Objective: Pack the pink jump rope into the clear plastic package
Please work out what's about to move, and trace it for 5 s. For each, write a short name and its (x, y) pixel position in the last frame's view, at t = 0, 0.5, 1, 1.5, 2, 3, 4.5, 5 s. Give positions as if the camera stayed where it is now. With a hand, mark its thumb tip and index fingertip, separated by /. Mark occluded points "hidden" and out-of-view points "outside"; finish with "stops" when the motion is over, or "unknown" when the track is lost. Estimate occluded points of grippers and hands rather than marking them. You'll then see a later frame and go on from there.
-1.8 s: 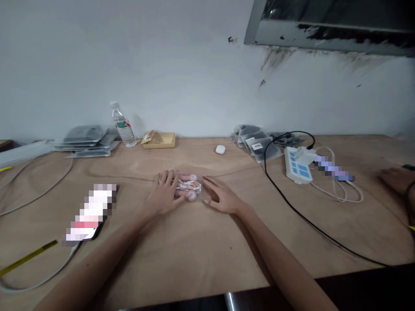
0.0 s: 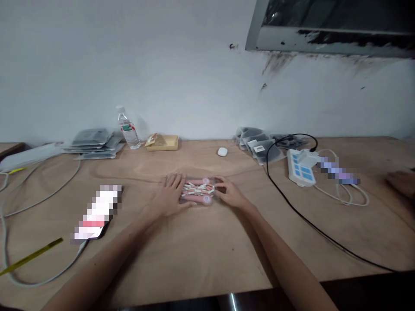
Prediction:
pink beaded jump rope: (193, 190) (195, 189) (195, 189) (195, 188) (195, 189) (204, 188) (204, 194) (193, 194)
clear plastic package: (183, 191) (183, 189) (184, 189) (184, 188) (183, 188) (184, 188) (178, 171) (188, 166)
left hand: (195, 203)/(187, 178) (192, 201)/(184, 177) (192, 201)/(186, 178) (192, 201)/(185, 178) (192, 201)/(185, 178) (192, 200)/(185, 178) (174, 181)/(182, 171) (185, 189)/(189, 181)
right hand: (211, 190)/(207, 188) (212, 198)/(208, 178) (207, 207)/(204, 179) (209, 197)/(204, 180) (212, 189)/(204, 183) (212, 197)/(208, 180) (210, 206)/(205, 187) (192, 207)/(192, 180)

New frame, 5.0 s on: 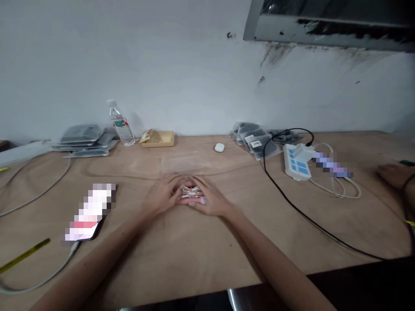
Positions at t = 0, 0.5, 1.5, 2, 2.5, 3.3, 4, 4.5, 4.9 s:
pink beaded jump rope: (190, 191) (191, 193) (192, 192) (192, 192) (192, 193) (192, 180) (190, 194) stops
left hand: (182, 186)/(185, 178) (186, 205)/(184, 181) (185, 204)/(182, 183) (185, 205)/(181, 183) (190, 205)/(192, 185) (190, 194)/(190, 185) (196, 200)/(203, 201) (196, 196)/(199, 198) (190, 186)/(201, 193)
right hand: (189, 204)/(189, 177) (203, 205)/(198, 179) (206, 204)/(201, 181) stops

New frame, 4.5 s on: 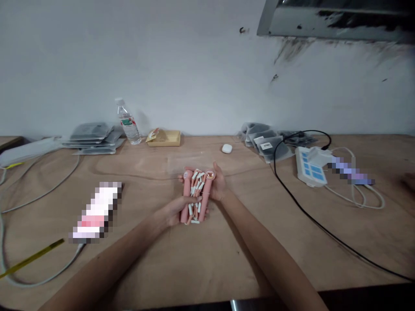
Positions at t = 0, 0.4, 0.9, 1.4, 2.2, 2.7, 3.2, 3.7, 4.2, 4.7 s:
pink beaded jump rope: (196, 196) (196, 197) (198, 200) (196, 201) (197, 205) (198, 205) (197, 205) (198, 205) (198, 178) (194, 193)
left hand: (203, 199)/(205, 200) (197, 188)/(208, 196) (205, 205)/(209, 205) (196, 194)/(212, 201) (202, 203)/(212, 207) (204, 202)/(214, 206) (203, 203)/(215, 207) (204, 203)/(217, 207) (195, 195)/(194, 193) (197, 201)/(196, 189)
right hand: (210, 161)/(185, 170) (204, 168)/(187, 173) (206, 172)/(187, 176) (201, 165)/(185, 176) (201, 176)/(187, 177) (202, 175)/(184, 179) (202, 173)/(184, 177) (201, 172)/(182, 177) (212, 166)/(203, 160) (208, 194)/(204, 178)

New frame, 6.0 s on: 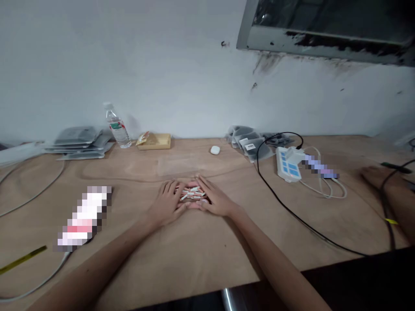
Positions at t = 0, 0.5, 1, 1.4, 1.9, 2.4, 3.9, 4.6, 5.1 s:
pink beaded jump rope: (190, 194) (190, 193) (187, 195) (204, 191) (201, 191) (197, 189) (183, 193) (176, 193) (177, 195)
clear plastic package: (180, 165) (180, 165) (180, 165) (170, 176) (168, 186) (174, 189) (176, 193) stops
left hand: (189, 203)/(188, 186) (188, 204)/(187, 185) (173, 185)/(171, 171) (170, 184)/(168, 173) (167, 185)/(169, 174) (180, 197)/(174, 175) (183, 205)/(180, 181) (184, 207)/(181, 183) (184, 209)/(181, 183)
right hand: (197, 202)/(196, 178) (193, 201)/(192, 177) (192, 207)/(185, 189) (208, 203)/(202, 185) (204, 202)/(197, 184) (198, 199)/(197, 181) (199, 202)/(196, 182) (205, 192)/(204, 179) (201, 197)/(200, 183)

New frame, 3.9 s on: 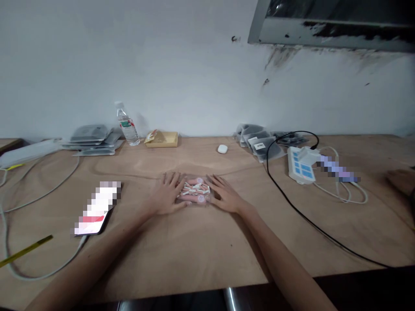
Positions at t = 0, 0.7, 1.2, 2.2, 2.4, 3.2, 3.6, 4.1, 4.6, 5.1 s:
clear plastic package: (182, 190) (183, 192) (184, 192) (185, 190) (186, 190) (184, 188) (188, 196) (195, 194) stops
left hand: (189, 202)/(186, 179) (190, 204)/(187, 181) (190, 206)/(187, 180) (193, 205)/(189, 180) (192, 205)/(189, 179) (192, 201)/(186, 178) (188, 193)/(188, 184) (178, 193)/(181, 180) stops
right hand: (205, 200)/(202, 180) (211, 190)/(210, 177) (208, 196)/(207, 181) (206, 195)/(200, 183) (215, 184)/(209, 175) (208, 194)/(200, 187) (207, 192)/(206, 181) (214, 193)/(206, 179) stops

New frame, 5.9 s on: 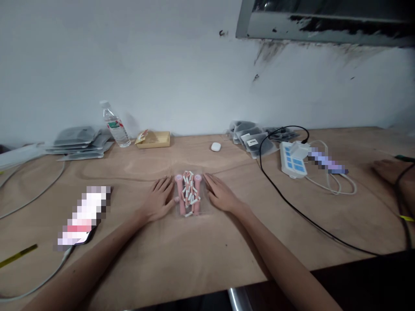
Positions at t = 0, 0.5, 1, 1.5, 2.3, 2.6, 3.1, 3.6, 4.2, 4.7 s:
pink beaded jump rope: (188, 193) (183, 184) (180, 186) (185, 182) (180, 190) (180, 190) (177, 190) (179, 191) (182, 188) (182, 189)
clear plastic package: (189, 194) (183, 185) (180, 186) (185, 182) (180, 190) (180, 190) (178, 189) (180, 190) stops
left hand: (177, 197)/(175, 181) (170, 177)/(172, 178) (186, 200)/(184, 177) (179, 184)/(178, 168) (187, 204)/(187, 179) (187, 205)/(186, 178) (159, 172)/(165, 168) (171, 203)/(170, 173) (191, 202)/(189, 178) (190, 203)/(189, 179)
right hand: (208, 190)/(202, 175) (207, 185)/(207, 180) (202, 202)/(202, 183) (202, 188)/(200, 180) (202, 188)/(196, 177) (202, 188)/(199, 176) (208, 190)/(200, 183) (207, 203)/(200, 178) (206, 193)/(201, 178) (200, 188)/(195, 183)

